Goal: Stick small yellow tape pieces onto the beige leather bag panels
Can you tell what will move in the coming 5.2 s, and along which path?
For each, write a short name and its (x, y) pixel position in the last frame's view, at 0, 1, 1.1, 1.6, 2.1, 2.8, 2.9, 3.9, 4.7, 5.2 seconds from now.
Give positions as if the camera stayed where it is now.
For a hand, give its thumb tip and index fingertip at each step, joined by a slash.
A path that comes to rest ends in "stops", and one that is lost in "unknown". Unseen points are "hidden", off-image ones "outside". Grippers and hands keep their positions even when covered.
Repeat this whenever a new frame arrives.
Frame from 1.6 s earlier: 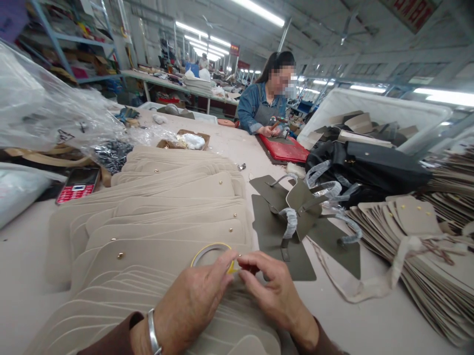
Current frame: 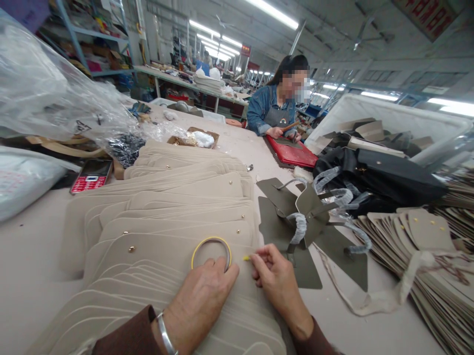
yellow tape roll: (211, 257) (212, 245) (216, 254) (220, 254) (219, 257) (209, 251) (208, 252) (216, 254) (212, 251) (208, 247)
small yellow tape piece: (247, 258) (243, 292) stops
left hand: (216, 278)/(229, 283) (224, 261)/(234, 256) (227, 270)/(244, 253) (232, 274)/(239, 276) (236, 279)/(236, 297) (224, 270)/(227, 274) (224, 269)/(227, 275) (228, 273)/(245, 256) (227, 265)/(229, 281) (218, 266)/(224, 272)
right hand: (252, 257)/(252, 256) (251, 269)/(245, 267) (251, 266)/(244, 261) (249, 272)/(240, 280) (246, 259)/(247, 266) (243, 265)/(240, 275) (243, 265)/(240, 271) (250, 264)/(242, 259) (240, 266)/(237, 273) (242, 239)/(241, 246)

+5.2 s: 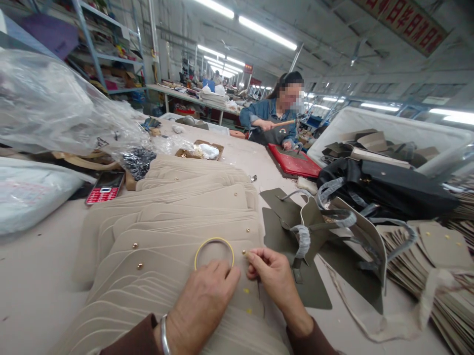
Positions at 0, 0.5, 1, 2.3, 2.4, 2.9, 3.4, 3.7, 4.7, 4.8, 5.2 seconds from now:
yellow tape roll: (214, 259) (211, 264) (211, 265) (201, 242) (201, 242) (204, 245) (210, 244) (216, 257) (204, 256) (204, 255) (205, 252)
small yellow tape piece: (247, 254) hidden hidden hidden hidden (256, 265) stops
left hand: (224, 280)/(230, 287) (219, 281)/(228, 288) (220, 283)/(230, 286) (214, 256)/(220, 258) (214, 256)/(220, 258) (215, 257)/(222, 262) (223, 257)/(227, 261) (218, 281)/(230, 287) (213, 274)/(223, 280) stops
right hand: (248, 252)/(247, 260) (244, 250)/(241, 257) (246, 252)/(243, 259) (245, 255)/(240, 257) (245, 254)/(240, 259) (260, 256)/(254, 255) (262, 252)/(257, 252) (263, 267)/(258, 260) (261, 269)/(257, 280) (257, 266)/(257, 264) (253, 258)/(253, 264)

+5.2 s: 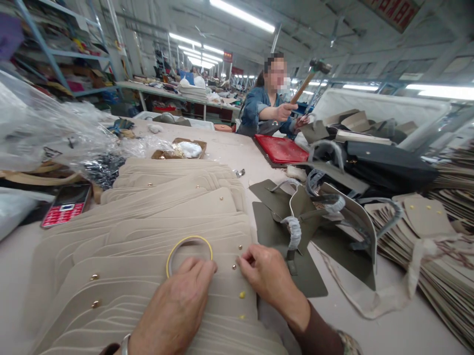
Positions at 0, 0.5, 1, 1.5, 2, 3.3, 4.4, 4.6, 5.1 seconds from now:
yellow tape roll: (190, 261) (196, 258) (200, 277) (200, 275) (206, 273) (206, 280) (205, 271) (203, 275) (205, 268)
small yellow tape piece: hidden hidden (221, 283) (238, 280) (251, 279) hidden hidden hidden hidden
left hand: (196, 285)/(212, 288) (207, 282)/(223, 273) (218, 293)/(230, 266) (220, 294)/(221, 314) (218, 292)/(226, 299) (215, 301)/(228, 306) (226, 293)/(230, 286) (225, 292)/(226, 308) (219, 292)/(223, 296)
right hand: (244, 259)/(244, 266) (250, 236)/(249, 230) (232, 287)/(225, 291) (233, 282)/(232, 291) (249, 278)/(252, 287) (248, 288)/(243, 292) (243, 288)/(233, 296) (239, 286)/(235, 293) (244, 262)/(245, 270)

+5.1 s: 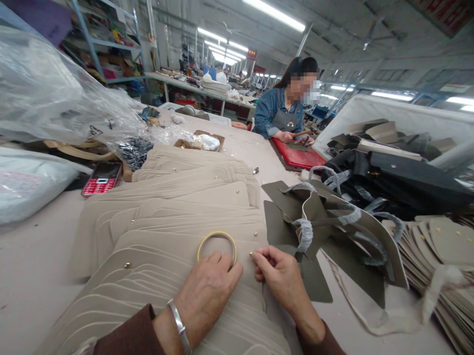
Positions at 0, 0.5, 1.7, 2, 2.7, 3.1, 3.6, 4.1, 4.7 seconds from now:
yellow tape roll: (217, 253) (216, 253) (205, 234) (215, 242) (225, 251) (224, 251) (221, 254) stops
small yellow tape piece: hidden hidden hidden hidden (244, 261) (255, 264) (266, 266) hidden hidden
left hand: (229, 277)/(232, 281) (227, 274)/(232, 281) (217, 249)/(226, 249) (227, 255)/(231, 263) (238, 266)/(251, 249) (241, 265)/(241, 276) (233, 274)/(236, 282) (232, 274)/(237, 280) (233, 275)/(238, 284)
right hand: (254, 253)/(253, 261) (252, 253)/(250, 261) (264, 247)/(262, 242) (265, 250)/(263, 245) (252, 268)/(245, 268) (256, 268)/(249, 272) (267, 262)/(266, 269) (261, 267)/(260, 275) (261, 270)/(259, 277)

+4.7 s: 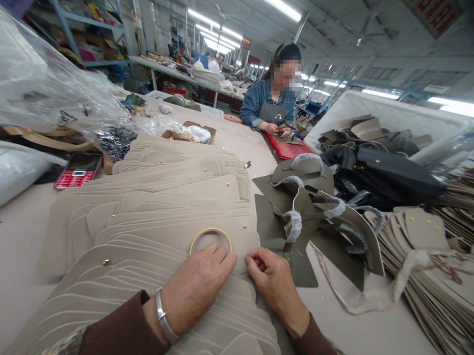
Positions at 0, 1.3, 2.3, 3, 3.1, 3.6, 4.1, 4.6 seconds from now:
yellow tape roll: (210, 249) (211, 246) (207, 246) (199, 236) (203, 235) (210, 245) (209, 243) (203, 238)
small yellow tape piece: hidden hidden (243, 238) (244, 266) (244, 270) stops
left hand: (222, 267)/(226, 276) (226, 269)/(228, 281) (213, 265)/(224, 270) (214, 253)/(220, 258) (219, 252)/(226, 251) (228, 263)/(236, 244) (224, 258)/(227, 271) (215, 254)/(222, 258)
right hand: (250, 261)/(247, 268) (238, 246)/(241, 257) (246, 237)/(247, 240) (245, 256)/(243, 265) (247, 256)/(244, 261) (238, 258)/(230, 263) (238, 243)/(238, 251) (239, 232)/(237, 239)

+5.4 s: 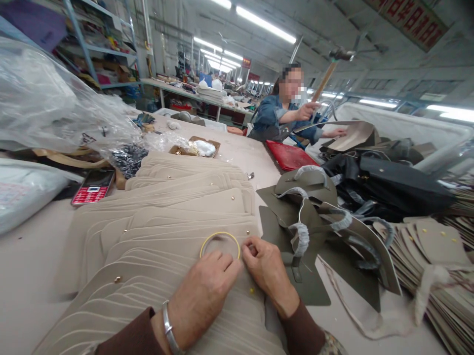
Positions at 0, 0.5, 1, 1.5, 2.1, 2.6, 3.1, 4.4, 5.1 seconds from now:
yellow tape roll: (220, 253) (222, 261) (220, 262) (217, 257) (225, 263) (216, 263) (224, 276) (220, 276) (225, 263)
small yellow tape piece: hidden (239, 265) hidden hidden (251, 265) (255, 277) (258, 287) hidden hidden
left hand: (229, 273)/(236, 280) (239, 276)/(246, 254) (238, 272)/(238, 285) (228, 273)/(233, 278) (237, 292)/(242, 293) (231, 283)/(241, 283) (230, 303)/(243, 308) (230, 298)/(241, 303) (235, 281)/(254, 254)
right hand: (247, 249)/(243, 255) (250, 272)/(243, 270) (247, 271)/(245, 280) (254, 254)/(253, 261) (250, 275)/(251, 265) (256, 301)/(255, 279) (260, 285)/(259, 295) (250, 286)/(245, 293) (255, 279)/(249, 273)

